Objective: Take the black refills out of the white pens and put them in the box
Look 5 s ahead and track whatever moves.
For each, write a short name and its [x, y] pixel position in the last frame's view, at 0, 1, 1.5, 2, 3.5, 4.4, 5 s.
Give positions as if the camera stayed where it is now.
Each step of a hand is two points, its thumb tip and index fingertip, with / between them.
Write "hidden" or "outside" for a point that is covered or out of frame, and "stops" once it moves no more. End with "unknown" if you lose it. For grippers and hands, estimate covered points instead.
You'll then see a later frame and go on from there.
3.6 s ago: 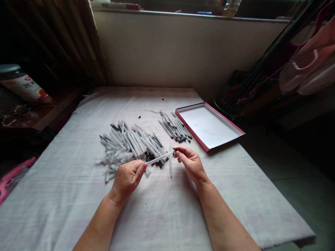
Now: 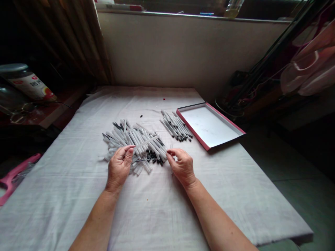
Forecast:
white pen: [145, 143] [155, 155] [164, 146] hidden hidden hidden hidden
white pen: hidden hidden hidden [171, 128] [157, 159] [159, 158] [156, 158]
left hand: [133, 149]/[135, 148] [151, 158]/[152, 157] [153, 160]/[154, 155] [148, 157]/[150, 154] [150, 165]/[146, 163] [145, 165]/[144, 164] [145, 164]/[145, 157]
right hand: [169, 153]/[166, 153] [183, 146]/[180, 143] [171, 153]/[169, 150] [176, 134]/[174, 132] [170, 155]/[168, 154] [173, 151]/[172, 155] [173, 152]/[171, 151]

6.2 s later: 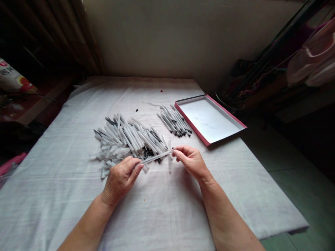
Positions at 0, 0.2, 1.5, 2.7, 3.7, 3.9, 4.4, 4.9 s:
white pen: [156, 158] [142, 149] [156, 160] hidden hidden hidden hidden hidden
white pen: hidden hidden hidden [172, 131] [158, 143] [155, 156] [152, 155] [150, 155]
left hand: [141, 165]/[142, 165] [128, 158]/[128, 155] [140, 165]/[140, 166] [143, 162]/[148, 158] [141, 161]/[139, 149] [142, 164]/[142, 159] [140, 163]/[138, 154] [136, 161]/[134, 158]
right hand: [174, 151]/[173, 153] [191, 139]/[190, 140] [168, 155]/[169, 164] [179, 140]/[177, 140] [178, 141]/[176, 144] [171, 147]/[171, 153] [170, 148]/[167, 149] [169, 149]/[168, 153]

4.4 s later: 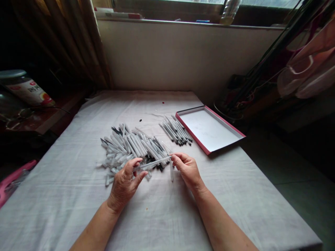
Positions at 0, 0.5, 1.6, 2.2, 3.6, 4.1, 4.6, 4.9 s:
white pen: [154, 162] [153, 162] [154, 164] [153, 162] [136, 151] [151, 161] [155, 169] [158, 163]
left hand: [143, 170]/[142, 161] [140, 168]/[138, 165] [142, 170]/[141, 165] [139, 167]/[140, 175] [124, 160]/[122, 160] [139, 169]/[138, 166] [144, 175]/[143, 175] [127, 169]/[121, 184]
right hand: [171, 156]/[169, 157] [171, 156]/[170, 160] [171, 156]/[169, 159] [180, 155]/[178, 154] [184, 149]/[183, 147] [170, 160]/[168, 162] [167, 162]/[170, 173] [176, 160]/[176, 167]

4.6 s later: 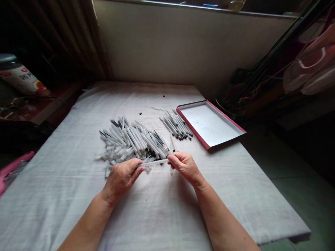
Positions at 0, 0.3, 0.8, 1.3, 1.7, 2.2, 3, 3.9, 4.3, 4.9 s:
white pen: [155, 162] [158, 157] [159, 143] hidden hidden hidden hidden hidden hidden hidden
white pen: hidden hidden hidden hidden [175, 116] [152, 148] [153, 153] [150, 153] [148, 155] [148, 152]
left hand: [144, 167]/[142, 168] [127, 162]/[120, 177] [127, 152]/[126, 147] [128, 153]/[128, 147] [127, 153]/[129, 148] [134, 157]/[130, 144] [134, 160]/[136, 157] [134, 160]/[132, 153] [136, 162]/[133, 154] [133, 160]/[134, 163]
right hand: [166, 155]/[169, 167] [176, 153]/[176, 160] [165, 146]/[167, 149] [179, 130]/[178, 128] [177, 124]/[178, 125] [173, 144]/[172, 148] [170, 150]/[167, 149] [169, 150]/[168, 151] [169, 150]/[167, 151] [173, 147]/[171, 146]

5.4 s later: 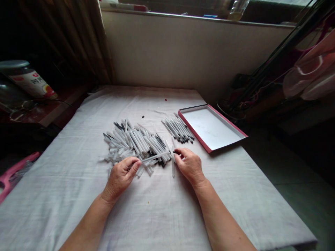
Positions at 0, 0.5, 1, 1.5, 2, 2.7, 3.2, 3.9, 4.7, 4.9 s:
white pen: [155, 157] [157, 160] [137, 149] [143, 150] [157, 162] [157, 142] hidden hidden hidden hidden
white pen: hidden hidden hidden hidden hidden hidden hidden [169, 129] [151, 142] [149, 152]
left hand: [140, 163]/[140, 165] [142, 165]/[142, 166] [125, 157]/[124, 156] [132, 160]/[131, 156] [146, 169]/[146, 165] [128, 154]/[129, 149] [128, 155]/[128, 148] [129, 156]/[131, 149] [132, 157]/[129, 145] [133, 159]/[132, 149]
right hand: [176, 155]/[173, 152] [175, 152]/[170, 154] [194, 141]/[191, 143] [174, 152]/[171, 151] [169, 155]/[169, 164] [165, 148]/[161, 143] [160, 138]/[159, 137] [172, 137]/[175, 137] [169, 149]/[167, 150] [168, 156]/[167, 157]

